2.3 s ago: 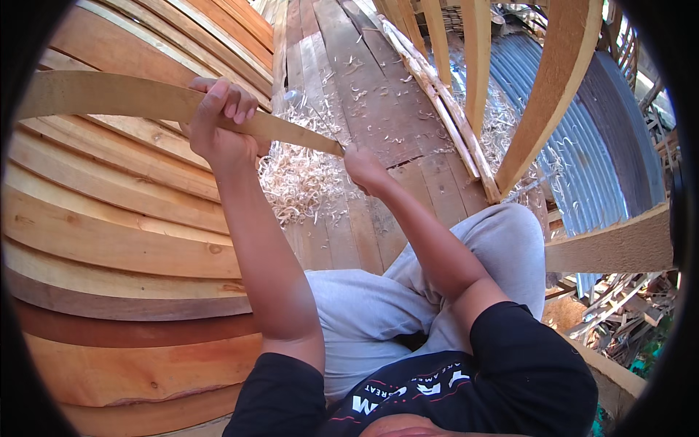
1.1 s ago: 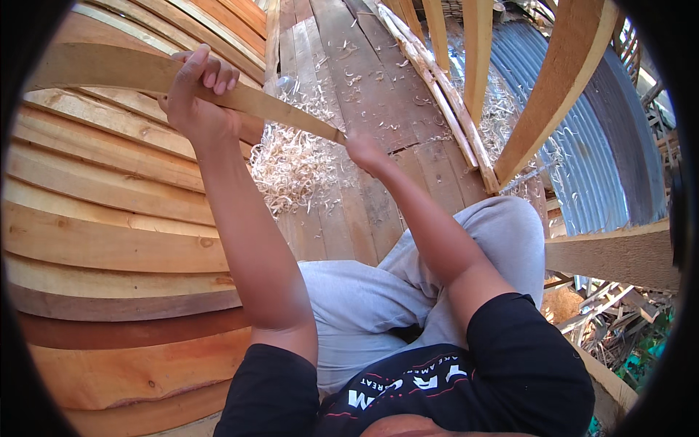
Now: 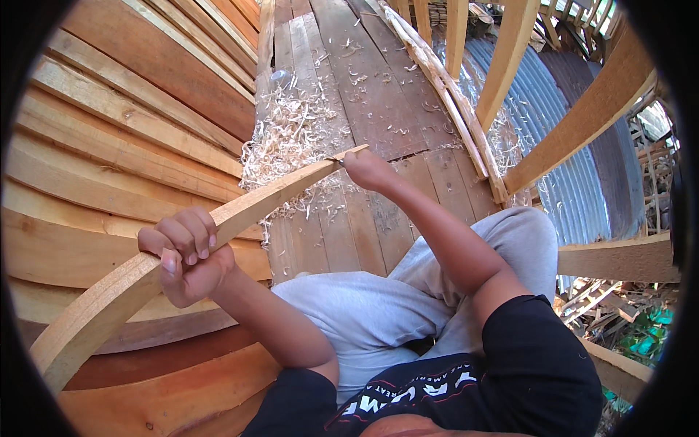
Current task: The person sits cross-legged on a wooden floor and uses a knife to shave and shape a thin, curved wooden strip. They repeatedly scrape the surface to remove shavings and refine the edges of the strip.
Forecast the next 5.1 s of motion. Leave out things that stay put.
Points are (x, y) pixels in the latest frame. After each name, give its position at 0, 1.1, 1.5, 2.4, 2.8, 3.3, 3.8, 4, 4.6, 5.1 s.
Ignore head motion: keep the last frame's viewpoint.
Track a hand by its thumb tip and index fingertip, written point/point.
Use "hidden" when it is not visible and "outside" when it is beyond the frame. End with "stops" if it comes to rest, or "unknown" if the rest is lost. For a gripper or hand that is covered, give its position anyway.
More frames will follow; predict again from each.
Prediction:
knife with dark handle: (340, 162) (329, 165) (328, 166) (341, 161) (337, 165) (344, 161) (349, 158) (319, 179) (348, 160) (349, 160)
left hand: (164, 255)/(170, 258) (148, 255)/(161, 264) (147, 258)/(161, 266) (153, 257)/(164, 263) (153, 262)/(166, 266) (151, 260)/(165, 266) (152, 259)/(164, 266) (150, 269)/(162, 274) (152, 262)/(164, 267) (153, 262)/(164, 269)
right hand: (350, 154)/(356, 167) (346, 160)/(355, 176) (342, 160)/(347, 177) (351, 154)/(358, 171) (351, 158)/(358, 172) (353, 156)/(362, 173) (359, 155)/(367, 170) (329, 168)/(344, 188) (357, 153)/(366, 171) (360, 155)/(365, 172)

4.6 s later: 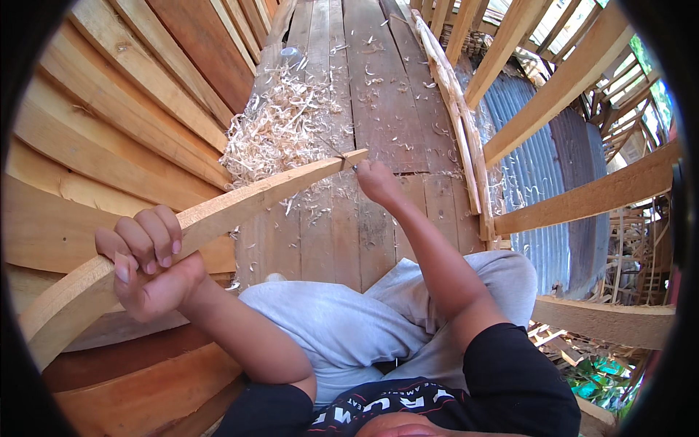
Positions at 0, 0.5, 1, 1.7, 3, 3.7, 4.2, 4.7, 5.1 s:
curved wooden strip: (183, 228) (184, 229) (183, 231) (181, 229) (153, 246) (166, 319) (189, 299) (260, 45) outside
knife with dark handle: (349, 164) (350, 165) (333, 169) (349, 167) (370, 165) (393, 146) (379, 181) (375, 170) (376, 156)
left hand: (117, 263)/(130, 266) (117, 262)/(130, 268) (115, 262)/(128, 267) (116, 264)/(129, 267) (120, 256)/(134, 257) (170, 334)/(149, 304) (212, 296)/(198, 251) (197, 24)/outside outside
right hand: (362, 160)/(364, 180) (365, 162)/(362, 181) (347, 163)/(348, 185) (361, 162)/(363, 179) (372, 166)/(375, 168) (395, 155)/(398, 159) (375, 186)/(377, 199) (369, 176)/(368, 186) (382, 157)/(372, 172)

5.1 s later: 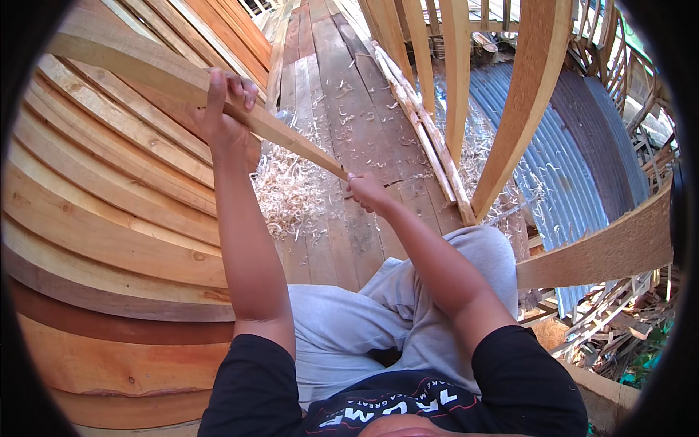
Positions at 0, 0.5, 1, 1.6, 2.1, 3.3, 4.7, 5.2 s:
curved wooden strip: (202, 90) (210, 81) (227, 70) (212, 77) (198, 92) (194, 107) (187, 230) (189, 224)
knife with dark handle: (347, 177) (330, 161) (331, 153) (326, 154) (334, 149) (377, 98) (328, 177) (344, 194)
left hand: (217, 73)/(222, 75) (219, 65)/(219, 67) (232, 45)/(234, 52) (234, 58)/(227, 61) (218, 74)/(212, 75) (213, 88)/(219, 94) (165, 222)/(175, 229) (162, 209)/(174, 219)
right hand: (351, 176)/(349, 190) (342, 160)/(341, 174) (342, 155)/(339, 170) (339, 150)/(339, 167) (347, 150)/(348, 162) (383, 106)/(380, 114) (331, 180)/(336, 182) (345, 199)/(353, 203)

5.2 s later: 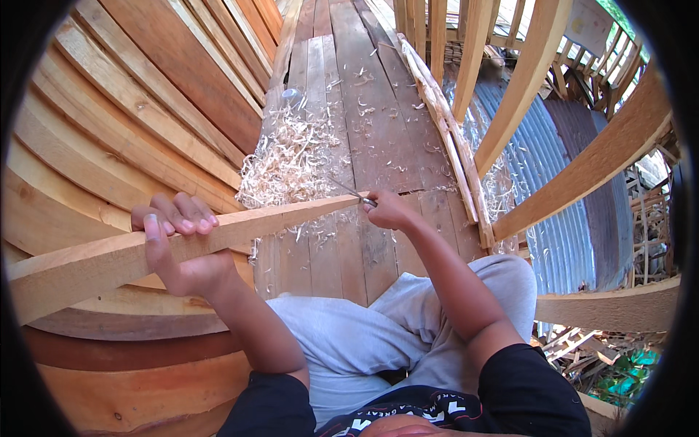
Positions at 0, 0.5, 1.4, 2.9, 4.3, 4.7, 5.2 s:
curved wooden strip: (191, 239) (193, 221) (198, 229) (196, 228) (214, 225) (212, 229) (207, 222)
knife with dark handle: (363, 199) (338, 204) (329, 207) (327, 208) (362, 197) (345, 203) (357, 199)
left hand: (150, 216)/(167, 230) (162, 191)/(180, 216) (174, 195)/(191, 219) (164, 198)/(180, 216) (174, 199)/(193, 224) (165, 206)/(190, 222) (162, 191)/(180, 207)
right hand: (365, 204)/(371, 209) (352, 192)/(356, 213) (355, 193)/(357, 214) (357, 194)/(360, 208) (372, 197)/(373, 206) (367, 202)/(364, 208) (369, 195)/(373, 208)

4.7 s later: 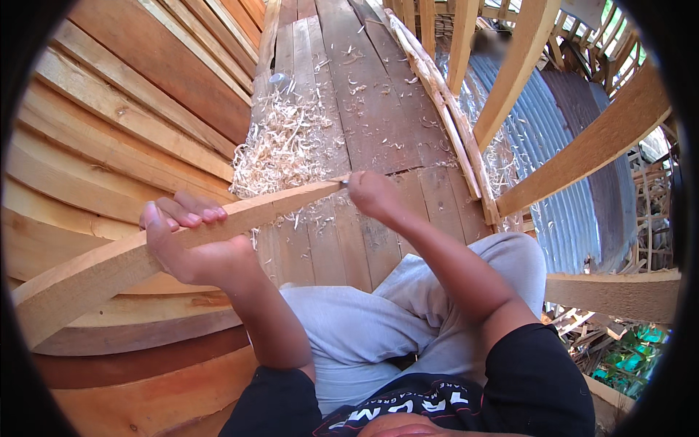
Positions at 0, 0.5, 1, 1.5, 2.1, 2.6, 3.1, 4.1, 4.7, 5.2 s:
curved wooden strip: (197, 231) (193, 222) (189, 221) (190, 220) (187, 226) (193, 216) (189, 220) (188, 225) (191, 222) (186, 218)
knife with dark handle: (344, 184) (357, 178) (368, 177) (368, 174) (328, 188) (372, 174) (371, 176) (330, 189) (364, 177) (396, 182)
left hand: (144, 212)/(173, 225) (142, 196)/(164, 209) (143, 198)/(163, 200) (142, 194)/(164, 207) (139, 202)/(163, 217) (143, 199)/(162, 197) (142, 201)/(162, 199) (141, 210)/(165, 213) (143, 201)/(162, 211) (139, 202)/(159, 208)
right hand: (367, 181)/(365, 188) (369, 174)/(374, 186) (376, 171)/(381, 185) (376, 172)/(381, 183) (352, 176)/(361, 193) (374, 172)/(378, 183) (379, 178)/(382, 181) (349, 180)/(358, 193) (376, 175)/(381, 189) (396, 184)/(397, 186)

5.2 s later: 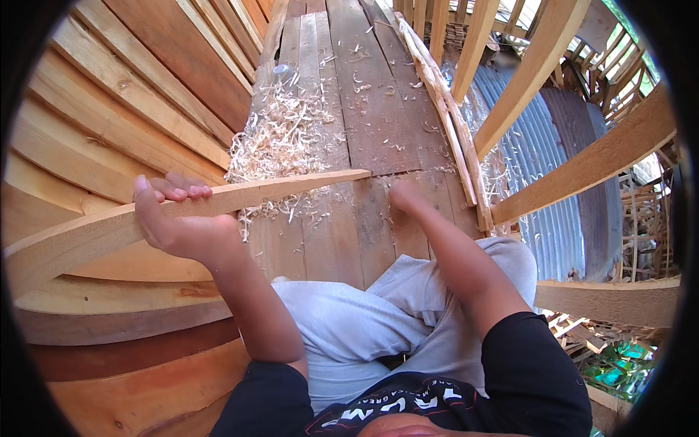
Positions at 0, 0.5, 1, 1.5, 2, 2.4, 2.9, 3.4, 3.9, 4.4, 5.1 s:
curved wooden strip: (188, 206) (168, 208) (131, 237) (117, 239) (143, 243) (143, 202) (242, 174) (262, 164) (265, 146) (267, 132) (272, 131)
knife with dark handle: (388, 185) (327, 179) (315, 177) (311, 188) (358, 206) (349, 199) (348, 192) (351, 188) (358, 183) stops
left hand: (139, 186)/(159, 194) (142, 180)/(145, 196) (162, 212)/(137, 216) (156, 223)/(129, 214) (190, 249)/(128, 240) (181, 239)/(125, 220) (256, 378)/(242, 361) (287, 403)/(269, 386) (282, 404)/(257, 388) (290, 403)/(270, 386) (290, 401)/(266, 386)
right hand: (388, 187)/(388, 189) (323, 183)/(342, 177) (320, 191)/(328, 164) (317, 200)/(322, 188) (354, 225)/(366, 213) (342, 217)/(352, 211) (344, 210)/(357, 209) (348, 206)/(358, 201) (350, 199)/(359, 196) stops

